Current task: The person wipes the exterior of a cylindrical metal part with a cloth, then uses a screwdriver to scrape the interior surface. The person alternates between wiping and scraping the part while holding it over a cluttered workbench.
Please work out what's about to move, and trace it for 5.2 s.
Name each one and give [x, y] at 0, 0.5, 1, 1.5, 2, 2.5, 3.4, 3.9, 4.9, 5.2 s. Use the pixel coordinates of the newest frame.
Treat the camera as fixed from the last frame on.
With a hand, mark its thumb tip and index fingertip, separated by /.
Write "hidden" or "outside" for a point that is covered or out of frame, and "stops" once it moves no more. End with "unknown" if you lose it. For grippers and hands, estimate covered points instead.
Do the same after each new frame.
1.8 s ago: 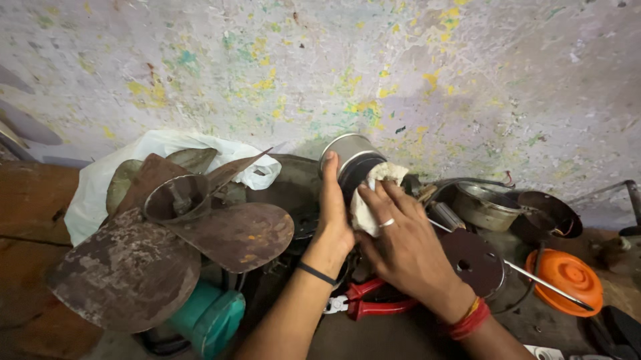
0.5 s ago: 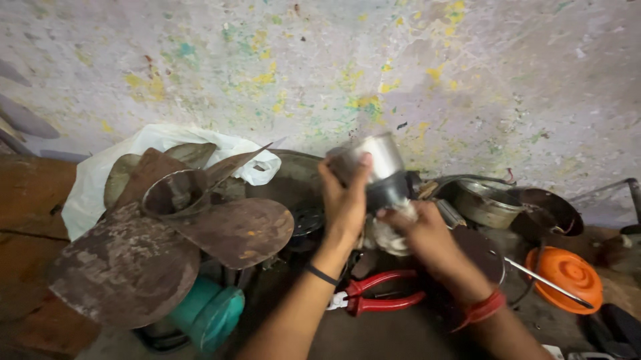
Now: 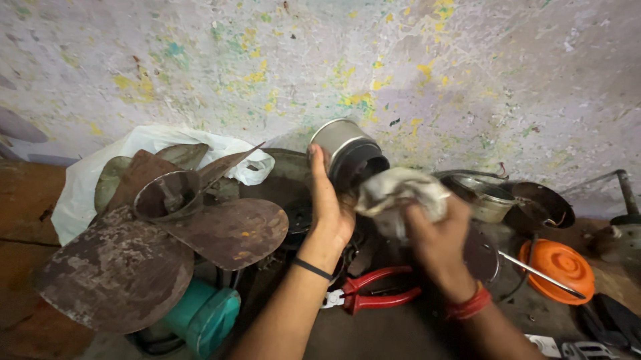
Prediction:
steel mixer jar with black base: [350, 157] [364, 161] [348, 160] [357, 164] [361, 167] [356, 160] [376, 165] [379, 177] [371, 190] [392, 181]
dirty white cloth: [401, 198] [386, 210] [394, 198] [391, 222] [379, 214] [403, 202] [416, 195] [424, 201] [415, 199] [434, 199]
left hand: [309, 151]/[322, 147] [341, 151]/[346, 152] [309, 150]/[334, 150] [330, 149]/[339, 147] [341, 156]/[333, 157] [319, 155]/[345, 150] [371, 161]/[367, 157] [387, 179]/[385, 170] [367, 165]/[374, 169] [402, 187]/[397, 178]
right hand: [409, 202]/[402, 190] [381, 204]/[375, 200] [389, 216]/[389, 181] [402, 204]/[393, 207] [375, 220]/[389, 215] [406, 193]/[406, 174] [396, 193]/[403, 186] [418, 175]/[415, 175] [390, 200]/[398, 195] [434, 174]/[425, 176]

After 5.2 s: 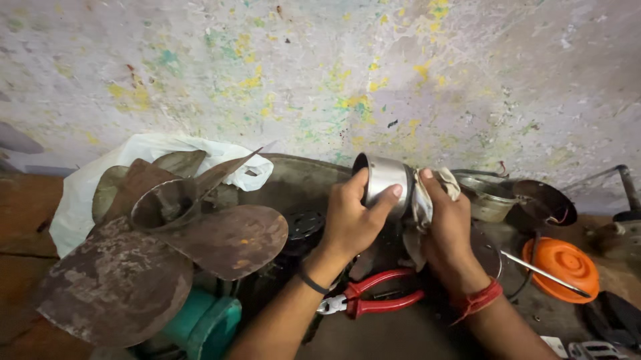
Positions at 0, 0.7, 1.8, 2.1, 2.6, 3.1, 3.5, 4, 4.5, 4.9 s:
steel mixer jar with black base: [385, 184] [382, 179] [381, 179] [370, 186] [376, 176] [367, 192] [377, 179] [384, 174] [379, 178] [361, 178]
dirty white cloth: [429, 200] [428, 196] [425, 199] [417, 199] [423, 195] [410, 198] [424, 195] [434, 186] [430, 187] [479, 182]
left hand: [394, 190]/[389, 180] [393, 189]/[390, 187] [392, 186]/[390, 181] [356, 163]/[363, 167] [380, 186]/[382, 180] [350, 162]/[362, 166] [379, 181]/[384, 177] [390, 181]/[386, 173] [388, 186]/[386, 175] [327, 156]/[335, 156]
right hand: [427, 175]/[418, 177] [423, 175]/[415, 176] [419, 175]/[413, 179] [389, 203]/[399, 187] [415, 175]/[409, 179] [382, 207]/[391, 191] [414, 177]/[408, 176] [424, 168]/[420, 168] [421, 167]/[417, 170] [456, 177]/[452, 165]

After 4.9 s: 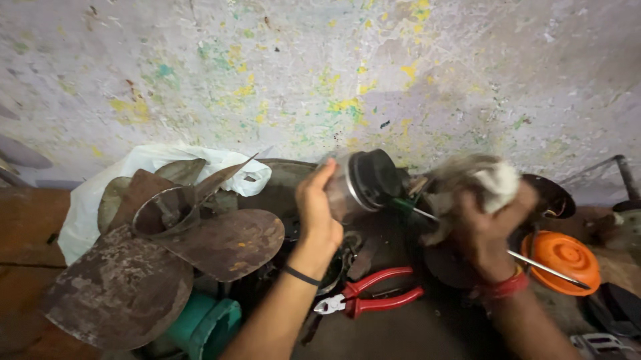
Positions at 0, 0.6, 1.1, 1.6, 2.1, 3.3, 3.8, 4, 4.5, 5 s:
steel mixer jar with black base: [363, 183] [367, 197] [381, 171] [330, 164] [325, 164] [339, 169] [341, 168] [342, 167] [337, 169] [339, 172]
dirty white cloth: [477, 186] [393, 255] [393, 255] [381, 245] [389, 229] stops
small flat brown scraper: [366, 256] hidden hidden hidden [353, 274] [362, 207] hidden hidden hidden hidden
left hand: [329, 162]/[336, 162] [327, 158]/[350, 165] [338, 160]/[379, 166] [301, 155]/[328, 152] [292, 155]/[321, 150] [319, 158]/[334, 155] [327, 165]/[323, 154] stops
right hand: [455, 181]/[451, 170] [390, 212]/[403, 157] [396, 196]/[426, 157] [377, 250]/[377, 220] [369, 277]/[353, 272] [379, 210]/[383, 198] [360, 229]/[369, 200] [358, 231]/[353, 202] [358, 235]/[349, 205] [356, 236]/[346, 205]

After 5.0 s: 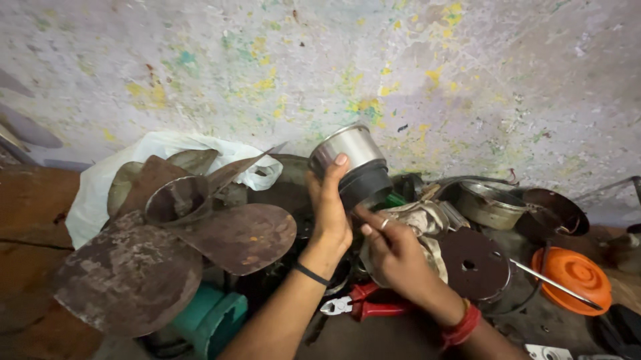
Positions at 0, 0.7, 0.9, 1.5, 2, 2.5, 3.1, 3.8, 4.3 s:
steel mixer jar with black base: [352, 167] [351, 168] [351, 164] [355, 170] [352, 168] [349, 168] [349, 169] [384, 157] [372, 164]
left hand: [339, 159]/[332, 151] [338, 162]/[333, 156] [342, 162]/[328, 154] [344, 164]/[332, 157] [339, 164]/[333, 157] [337, 161]/[332, 156] [339, 159]/[332, 152] [362, 165]/[376, 164] [353, 167]/[372, 161]
right hand: [366, 232]/[357, 201] [366, 228]/[358, 208] [377, 219]/[374, 199] [363, 223]/[355, 212] [360, 225]/[353, 212] [361, 223]/[357, 208] [382, 225]/[376, 199] [391, 200]/[392, 191] [384, 211]/[373, 210]

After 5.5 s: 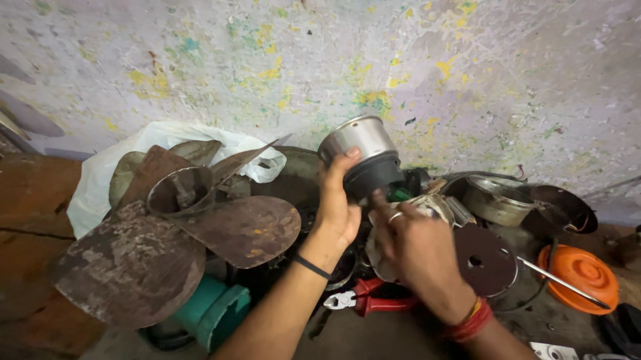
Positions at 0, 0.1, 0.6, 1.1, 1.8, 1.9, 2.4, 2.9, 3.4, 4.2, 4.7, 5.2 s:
steel mixer jar with black base: [362, 157] [361, 158] [368, 163] [368, 165] [374, 167] [370, 165] [367, 164] [362, 162] stops
small flat brown scraper: hidden hidden [370, 199] [355, 202] [362, 201] [364, 201] hidden hidden hidden hidden hidden hidden
left hand: [351, 154]/[348, 141] [351, 152]/[349, 141] [343, 152]/[370, 156] [330, 151]/[386, 154] [354, 148]/[373, 152] [347, 148]/[366, 152] [365, 151]/[343, 149] [360, 149]/[337, 150] [358, 148]/[337, 150] [359, 149]/[339, 150] stops
right hand: [380, 222]/[377, 199] [385, 220]/[383, 196] [371, 218]/[368, 194] [356, 228]/[348, 209] [381, 227]/[374, 208] [366, 224]/[360, 201] [367, 224]/[361, 209] [369, 216]/[361, 204] [371, 216]/[367, 202] [375, 212]/[370, 215] [384, 212]/[385, 200] [386, 212]/[385, 197]

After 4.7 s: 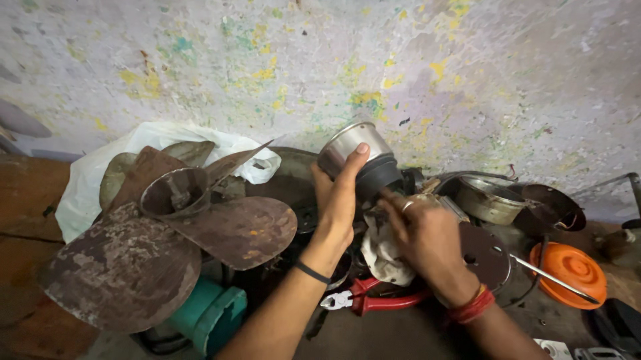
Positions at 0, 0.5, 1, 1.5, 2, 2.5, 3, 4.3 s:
left hand: [361, 151]/[338, 151] [359, 148]/[341, 150] [359, 150]/[339, 151] [353, 149]/[343, 147] [353, 149]/[350, 144] [353, 147]/[347, 142] [351, 145]/[343, 143] [357, 145]/[353, 144]
right hand: [382, 213]/[382, 202] [384, 213]/[383, 198] [369, 217]/[366, 205] [371, 212]/[360, 205] [369, 216]/[365, 202] [376, 217]/[377, 202] [376, 214]/[371, 205] [380, 216]/[378, 194]

